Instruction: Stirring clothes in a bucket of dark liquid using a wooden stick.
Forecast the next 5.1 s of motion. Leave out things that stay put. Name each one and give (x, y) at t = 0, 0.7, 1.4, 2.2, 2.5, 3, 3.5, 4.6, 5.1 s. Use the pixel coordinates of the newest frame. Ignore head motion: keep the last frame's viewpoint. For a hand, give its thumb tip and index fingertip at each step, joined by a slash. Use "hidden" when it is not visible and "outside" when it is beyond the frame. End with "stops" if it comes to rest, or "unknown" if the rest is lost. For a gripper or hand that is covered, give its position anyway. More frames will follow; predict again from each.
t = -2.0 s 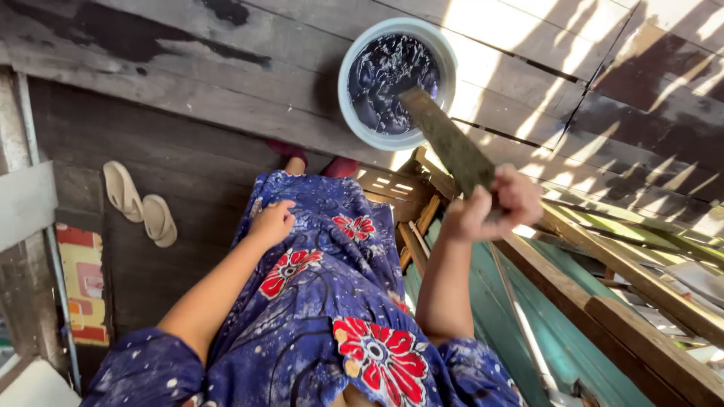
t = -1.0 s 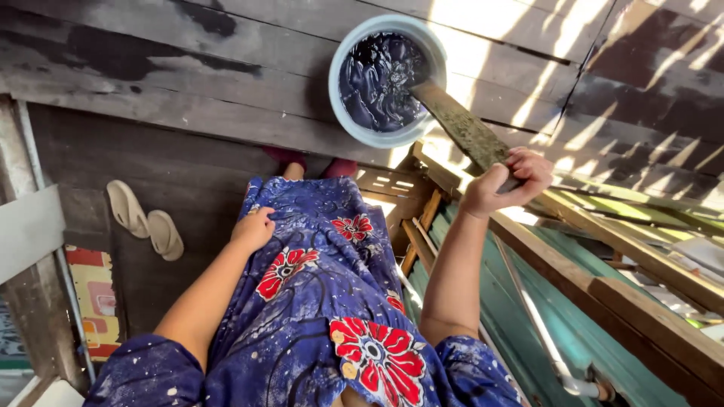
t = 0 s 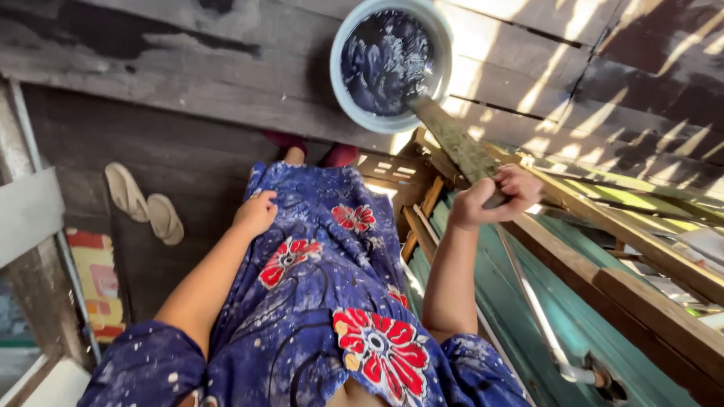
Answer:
flat wooden stick: (457, 144) (467, 126) (476, 114) (455, 88) (451, 97) (408, 103) (399, 110) (407, 142) (424, 156)
dark wet clothes: (386, 63) (389, 63) (386, 64) (383, 72) (376, 73) (384, 62) (379, 58) (385, 58) (393, 49)
left hand: (275, 206)/(274, 194) (272, 206)/(271, 195) (274, 207)/(273, 195) (273, 209)/(272, 198) (274, 209)/(273, 199) (273, 210)/(272, 199) (275, 206)/(274, 194) (278, 201)/(283, 192) (353, 193)/(359, 179)
right hand: (496, 188)/(508, 192) (509, 180)/(529, 187) (523, 175)/(540, 182) (512, 139)/(520, 145) (505, 146)/(528, 155) (451, 144)/(469, 149) (439, 155)/(457, 163) (430, 181)/(442, 185) (445, 200)/(457, 208)

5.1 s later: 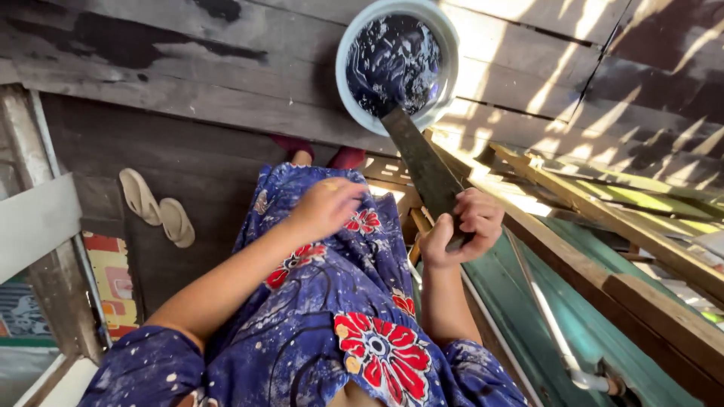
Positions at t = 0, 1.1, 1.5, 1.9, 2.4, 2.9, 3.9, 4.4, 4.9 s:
flat wooden stick: (427, 170) (466, 157) (474, 164) (465, 169) (439, 158) (426, 142) (406, 129) (394, 120) (423, 124)
left hand: (356, 203)/(362, 189) (421, 257)/(433, 247) (371, 230)/(385, 215) (358, 239)/(372, 223) (352, 240)/(366, 221) (353, 242)/(368, 223) (354, 236)/(365, 215) stops
right hand: (448, 213)/(460, 221) (502, 204)/(519, 216) (507, 211)/(523, 219) (505, 213)/(524, 222) (479, 205)/(498, 213) (462, 189)/(479, 197) (439, 183)/(456, 191) (428, 163)/(442, 174) (471, 178)/(495, 184)

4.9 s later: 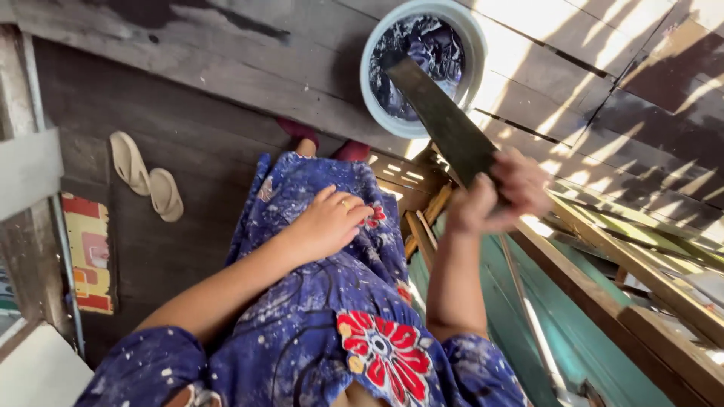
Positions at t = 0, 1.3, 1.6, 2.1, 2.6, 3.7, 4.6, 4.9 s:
flat wooden stick: (447, 125) (497, 117) (497, 133) (461, 143) (449, 146) (461, 134) (423, 138) (411, 135)
dark wet clothes: (423, 61) (424, 75) (413, 76) (404, 107) (378, 119) (386, 102) (365, 110) (365, 105)
left hand: (356, 232)/(370, 211) (352, 235)/(366, 214) (361, 244)/(375, 222) (318, 239)/(329, 220) (319, 231)/(331, 212) (331, 226)/(339, 206) (344, 238)/(321, 233) (333, 230)/(340, 222)
right hand: (487, 185)/(511, 194) (527, 176)/(543, 181) (528, 178)/(549, 190) (490, 165)/(499, 171) (485, 153)/(534, 159) (492, 145)/(506, 150) (455, 149)/(470, 151) (443, 145)/(458, 148)

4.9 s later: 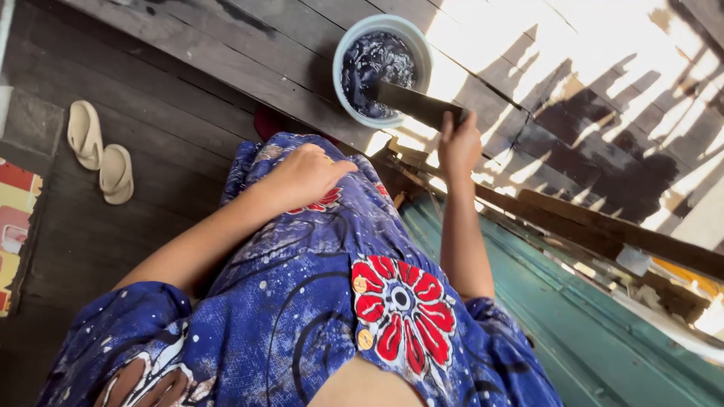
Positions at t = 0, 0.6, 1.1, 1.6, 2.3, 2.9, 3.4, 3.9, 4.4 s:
flat wooden stick: (419, 105) (411, 99) (380, 99) (385, 101) (408, 105) (411, 111) (432, 112) (436, 87) (415, 70)
left hand: (341, 178)/(349, 172) (329, 181)/(332, 173) (325, 183)/(330, 165) (319, 186)/(324, 164) (318, 183)/(325, 159) (323, 182)/(331, 160) (323, 184)/(332, 159) (318, 184)/(324, 161) (315, 183)/(321, 159)
right hand: (450, 114)/(463, 119) (439, 101)/(453, 104) (403, 107)/(416, 110) (414, 108)/(427, 113) (432, 110)/(446, 116) (439, 118)/(453, 122) (467, 110)/(478, 117) (475, 90)/(483, 96) (448, 74)/(459, 80)

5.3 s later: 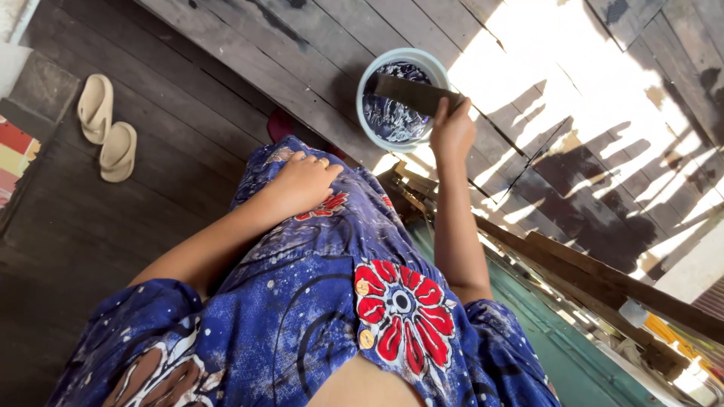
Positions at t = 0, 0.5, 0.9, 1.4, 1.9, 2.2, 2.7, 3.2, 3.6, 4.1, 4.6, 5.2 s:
flat wooden stick: (414, 96) (408, 109) (406, 123) (431, 133) (444, 126) (439, 123) (457, 141) (467, 142) (478, 147) (475, 133) (474, 123) (472, 95)
dark wet clothes: (396, 109) (396, 97) (396, 94) (404, 94) (406, 99) (402, 99) (409, 104) stops
left hand: (329, 191)/(333, 174) (330, 193)/(337, 171) (330, 193)/(337, 171) (330, 192)/(339, 170) (333, 196)/(339, 176) (333, 196)/(340, 176) (334, 197)/(342, 176) (336, 196)/(345, 175) (339, 198)/(350, 173) (340, 198)/(350, 175) (339, 199)/(347, 177) (332, 198)/(338, 176)
right hand: (446, 99)/(457, 105) (437, 117)/(447, 122) (432, 127)/(445, 131) (466, 140)/(476, 146) (474, 135)/(483, 138) (472, 136)/(484, 140) (487, 150)/(499, 155) (497, 150)/(510, 155) (507, 156)/(518, 162) (503, 141)/(512, 148) (510, 127)/(523, 133) (511, 100)/(521, 107)

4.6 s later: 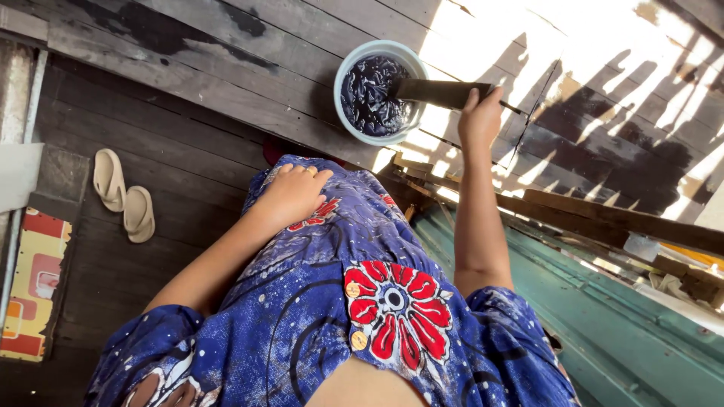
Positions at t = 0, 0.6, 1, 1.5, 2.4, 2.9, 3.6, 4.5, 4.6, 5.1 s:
flat wooden stick: (441, 94) (430, 67) (410, 67) (383, 71) (361, 114) (377, 120) (424, 116) (429, 104) (414, 106) (424, 93)
dark wet clothes: (374, 95) (373, 97) (366, 99) (361, 96) (358, 90) (365, 83) (375, 101) (381, 99) stops
left hand: (322, 200)/(326, 177) (316, 202)/(318, 179) (326, 188)/(330, 157) (316, 368)/(406, 340) outside/(397, 341) (369, 214)/(381, 191) (352, 220)/(355, 195) (348, 219)/(349, 197) stops
right hand: (477, 89)/(492, 91) (469, 62)/(481, 66) (443, 55)/(457, 59) (417, 61)/(431, 62) (386, 115)/(400, 112) (396, 133)/(414, 134) (462, 115)/(476, 119) (464, 101)/(474, 106) (445, 108)/(457, 112) (451, 99)/(468, 96)

